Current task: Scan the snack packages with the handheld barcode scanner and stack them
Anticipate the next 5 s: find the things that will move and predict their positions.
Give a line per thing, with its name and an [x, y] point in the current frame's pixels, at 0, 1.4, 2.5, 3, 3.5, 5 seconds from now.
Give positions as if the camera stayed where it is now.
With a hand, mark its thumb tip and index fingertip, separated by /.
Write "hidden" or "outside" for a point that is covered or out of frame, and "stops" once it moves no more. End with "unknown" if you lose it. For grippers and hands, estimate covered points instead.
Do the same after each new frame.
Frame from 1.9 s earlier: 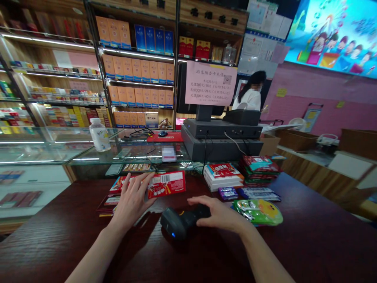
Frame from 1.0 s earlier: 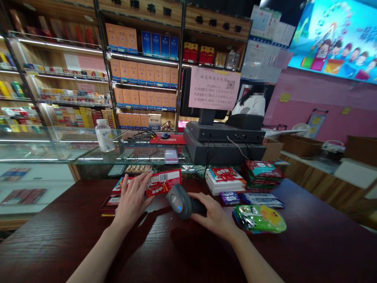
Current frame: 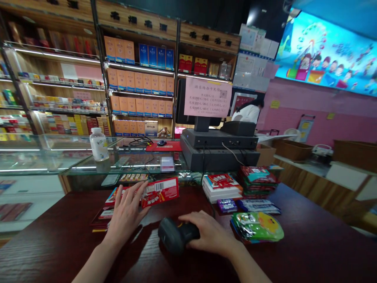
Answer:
red snack package with blue ends: [158, 192] [177, 200] [177, 193] [176, 191] [166, 185] [125, 184]
left hand: [147, 202]/[148, 182] [159, 207]/[158, 186] [158, 198]/[157, 194] [157, 199]/[154, 191] [149, 195]/[150, 185] [95, 199]/[107, 183]
right hand: [188, 249]/[179, 221] [198, 200]/[194, 198] [198, 196]/[195, 190] [195, 198]/[194, 189] [186, 194]/[184, 182] [127, 204]/[140, 178]

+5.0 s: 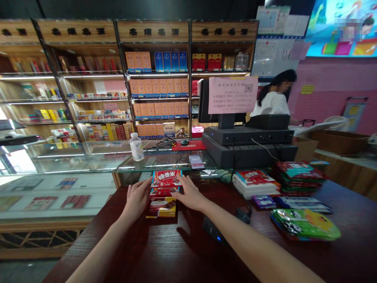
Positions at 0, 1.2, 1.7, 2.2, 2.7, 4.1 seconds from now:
red snack package with blue ends: [167, 179] [165, 187] [165, 187] [165, 187] [170, 186] [170, 186]
left hand: [146, 191]/[152, 179] [141, 200]/[147, 182] [141, 200]/[148, 183] [141, 199]/[149, 182] [163, 189]/[174, 179] [249, 189]/[246, 176]
right hand: [172, 196]/[177, 174] [171, 204]/[173, 181] unknown

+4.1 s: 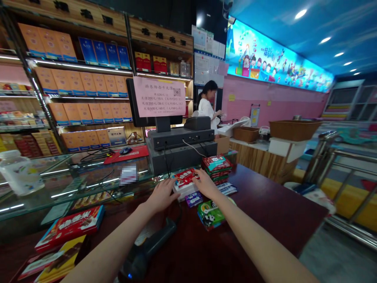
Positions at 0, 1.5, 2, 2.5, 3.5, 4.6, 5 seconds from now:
red snack package with blue ends: [185, 178] [180, 188] [152, 196] [136, 201] [135, 203] [136, 211] [132, 219]
right hand: [194, 178]/[194, 170] [191, 192]/[188, 185] [169, 200]/[166, 192] [153, 205]/[150, 196] [155, 207]/[155, 196] [156, 200]/[156, 195] [150, 207]/[149, 205]

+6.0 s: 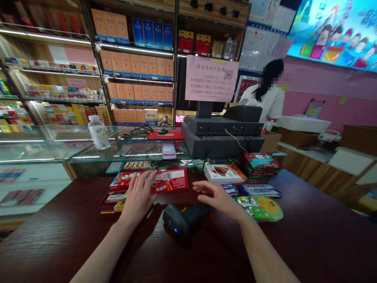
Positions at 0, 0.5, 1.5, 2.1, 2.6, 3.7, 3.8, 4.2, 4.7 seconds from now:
black handheld barcode scanner: [182, 218] [181, 218] [184, 195] [180, 214] stops
red snack package with blue ends: [168, 181] [162, 178] [161, 179] [162, 179] [165, 179] [178, 183] [179, 182] [179, 180] [177, 178]
left hand: [152, 191]/[157, 171] [146, 189]/[150, 171] [146, 190]/[151, 172] [147, 189]/[152, 170] [149, 189]/[154, 170] [159, 191]/[163, 172] [161, 191]/[161, 171] [162, 189]/[160, 173] [159, 183]/[157, 177]
right hand: [198, 197]/[192, 185] [196, 225]/[182, 205] [191, 206]/[187, 191] [191, 224]/[181, 200] [190, 207]/[185, 192] [197, 185]/[194, 181] [198, 186]/[194, 180] [199, 185]/[196, 181] [197, 184]/[193, 180]

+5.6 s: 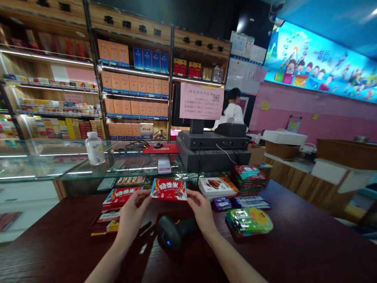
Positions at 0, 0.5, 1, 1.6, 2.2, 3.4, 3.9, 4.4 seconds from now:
red snack package with blue ends: [169, 189] [163, 184] [148, 183] [126, 188] [124, 192] stops
left hand: [152, 196]/[150, 193] [145, 194]/[145, 188] [125, 190]/[128, 185] [99, 196]/[106, 191] [97, 206]/[105, 196] [96, 211]/[105, 198] [96, 211]/[105, 197] [100, 204]/[109, 192]
right hand: [187, 198]/[185, 192] [183, 193]/[179, 186] [166, 189]/[163, 180] [143, 186]/[141, 183] [139, 186]/[136, 188] [136, 189]/[134, 191] [137, 190]/[135, 191] [144, 190]/[141, 190]

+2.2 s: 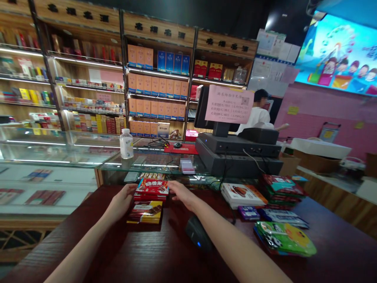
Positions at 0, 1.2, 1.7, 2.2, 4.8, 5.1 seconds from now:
white and orange snack box: [243, 193] [243, 193] [243, 193] [243, 193] [239, 195] [231, 195]
right hand: [168, 184]/[165, 185] [165, 186]/[162, 187] [166, 187]/[163, 187] [173, 187]/[169, 187] [256, 200]/[253, 192] [246, 201]/[243, 193]

